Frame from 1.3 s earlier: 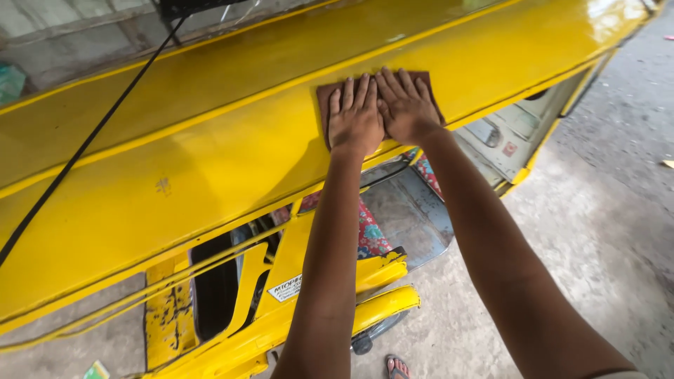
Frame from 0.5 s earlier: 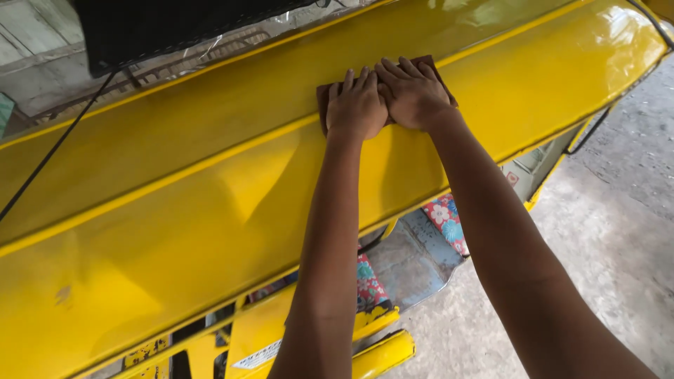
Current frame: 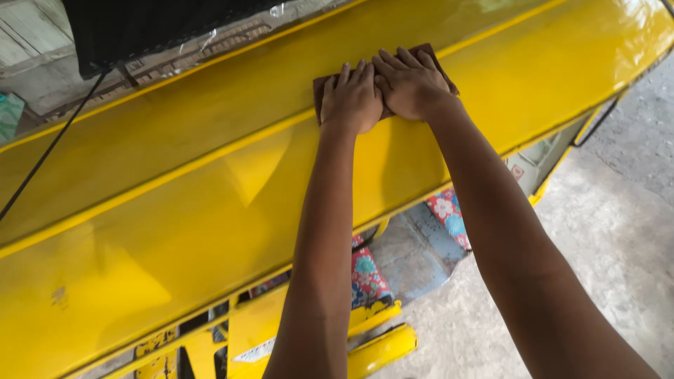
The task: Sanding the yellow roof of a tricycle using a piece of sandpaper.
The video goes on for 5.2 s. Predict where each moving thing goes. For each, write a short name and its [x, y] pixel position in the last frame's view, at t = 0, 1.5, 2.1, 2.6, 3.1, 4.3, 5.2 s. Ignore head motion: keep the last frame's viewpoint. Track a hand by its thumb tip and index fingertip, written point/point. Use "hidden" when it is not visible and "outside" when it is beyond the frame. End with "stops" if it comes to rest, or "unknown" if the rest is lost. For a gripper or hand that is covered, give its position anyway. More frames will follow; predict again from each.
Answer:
brown sandpaper sheet: [383, 86] [429, 64] [415, 96] [373, 175] [394, 115] [278, 190] [93, 351]
left hand: [376, 86]/[368, 62] [424, 62]/[419, 38] [414, 96]/[409, 66] [376, 178]/[368, 138] [392, 117]/[384, 84] [272, 192]/[252, 162] [77, 363]/[49, 327]
right hand: [379, 81]/[377, 56] [427, 59]/[426, 34] [415, 91]/[418, 60] [372, 176]/[375, 135] [389, 113]/[391, 79] [274, 188]/[262, 149] [76, 355]/[64, 307]

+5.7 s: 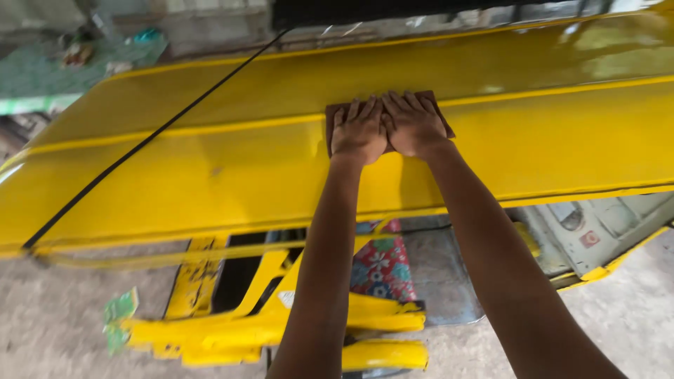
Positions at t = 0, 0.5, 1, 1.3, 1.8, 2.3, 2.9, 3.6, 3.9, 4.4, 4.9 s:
brown sandpaper sheet: [386, 123] [453, 82] [453, 84] [442, 111] [409, 178] [399, 155] [394, 94] [392, 96] [382, 132] [372, 159] [396, 132]
left hand: [384, 122]/[377, 99] [449, 81]/[444, 65] [451, 86]/[443, 68] [442, 116]/[432, 91] [406, 183]/[406, 153] [395, 156]/[395, 129] [392, 91]/[387, 77] [388, 95]/[384, 81] [376, 131]/[373, 110] [369, 166]/[368, 135] [392, 132]/[389, 109]
right hand: [386, 118]/[387, 94] [454, 79]/[452, 60] [454, 81]/[451, 62] [439, 106]/[441, 86] [409, 176]/[416, 146] [398, 152]/[404, 124] [393, 94]/[393, 74] [392, 97]/[390, 78] [378, 130]/[381, 106] [373, 159]/[376, 129] [395, 129]/[398, 106]

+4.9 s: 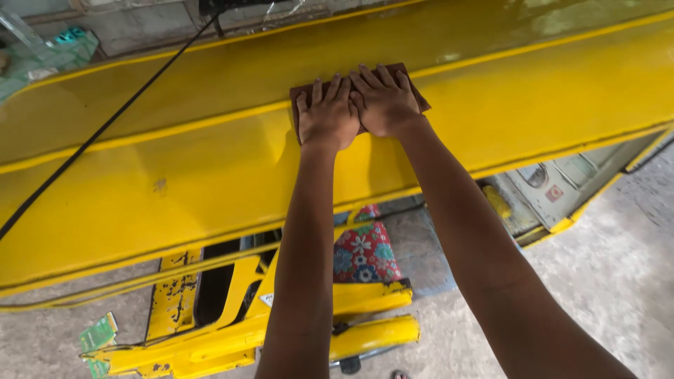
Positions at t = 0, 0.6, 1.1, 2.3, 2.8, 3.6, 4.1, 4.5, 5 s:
brown sandpaper sheet: [356, 102] [385, 71] [373, 117] [467, 71] [464, 71] [416, 118] [455, 79] [479, 56] [483, 55]
left hand: [352, 102]/[345, 78] [384, 71]/[374, 57] [371, 119]/[361, 93] [467, 72]/[455, 50] [465, 70]/[450, 51] [415, 118]/[409, 90] [452, 80]/[445, 58] [478, 56]/[467, 39] [482, 55]/[471, 40]
right hand: [355, 98]/[354, 73] [384, 70]/[379, 48] [373, 114]/[372, 86] [467, 68]/[463, 48] [466, 65]/[460, 47] [417, 114]/[419, 85] [456, 73]/[456, 52] [479, 54]/[476, 34] [484, 53]/[478, 35]

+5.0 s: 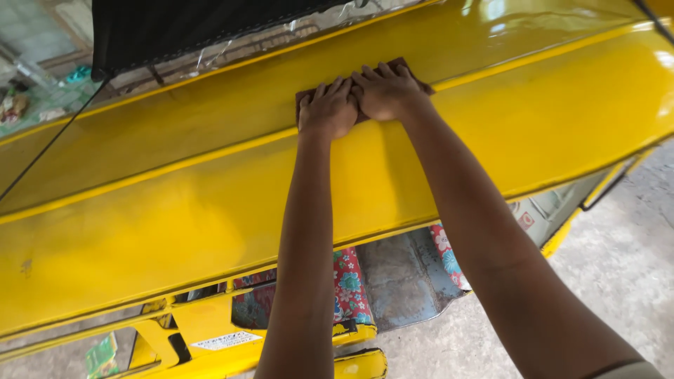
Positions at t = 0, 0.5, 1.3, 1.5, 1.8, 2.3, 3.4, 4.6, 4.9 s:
brown sandpaper sheet: [359, 94] [318, 153] [291, 172] [308, 139] [349, 90] [371, 75] [329, 186] [431, 69] [431, 72]
left hand: [352, 96]/[347, 78] [311, 157]/[311, 128] [286, 177]/[286, 144] [302, 144]/[303, 115] [339, 90]/[340, 69] [363, 78]/[360, 58] [325, 191]/[325, 157] [425, 68]/[419, 47] [427, 74]/[420, 53]
right hand: [355, 94]/[356, 71] [312, 151]/[319, 120] [284, 172]/[293, 137] [302, 139]/[310, 110] [345, 87]/[349, 64] [367, 77]/[367, 51] [328, 186]/[336, 150] [428, 66]/[426, 42] [429, 71]/[428, 48]

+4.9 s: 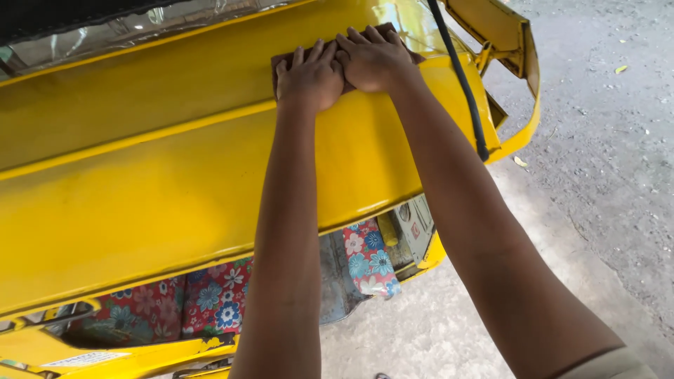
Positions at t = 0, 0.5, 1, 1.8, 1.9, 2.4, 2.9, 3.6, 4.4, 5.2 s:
brown sandpaper sheet: [342, 61] [347, 126] [360, 145] [386, 40] [384, 39] [382, 93] [364, 140] [335, 66] [217, 123] outside
left hand: [334, 63]/[331, 39] [342, 134]/[341, 99] [361, 154]/[359, 116] [385, 36]/[374, 17] [383, 36]/[373, 17] [377, 95]/[374, 65] [363, 149]/[360, 110] [328, 68]/[322, 46] [204, 126]/[200, 107] outside
right hand: [337, 60]/[340, 33] [346, 126]/[349, 89] [363, 141]/[367, 105] [385, 54]/[376, 21] [382, 45]/[374, 21] [381, 83]/[381, 54] [364, 136]/[370, 97] [329, 65]/[330, 38] [214, 132]/[206, 99] outside

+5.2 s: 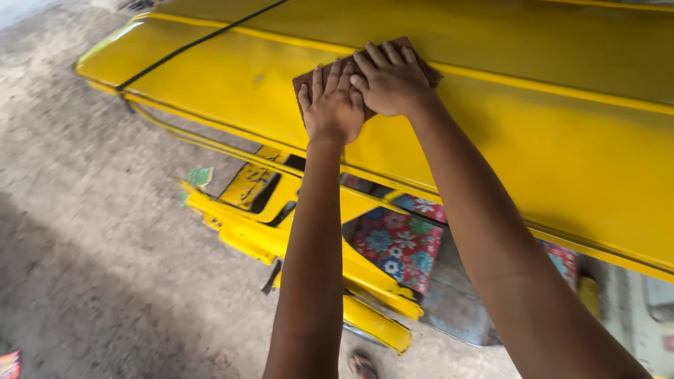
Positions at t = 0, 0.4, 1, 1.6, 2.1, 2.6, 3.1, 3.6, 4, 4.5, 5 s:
brown sandpaper sheet: [363, 84] [264, 79] [139, 47] [156, 19] [162, 0] outside [115, 10] [142, 8] outside outside [126, 15]
left hand: [355, 88]/[346, 61] [255, 81]/[244, 55] [138, 56]/[120, 41] [145, 14]/[152, 1] outside outside [108, 15]/outside [129, 0]/outside outside outside [117, 7]/outside
right hand: [357, 78]/[359, 51] [255, 72]/[255, 48] [131, 51]/[125, 41] [150, 14]/outside outside outside [104, 10]/outside [141, 0]/outside outside outside [119, 4]/outside

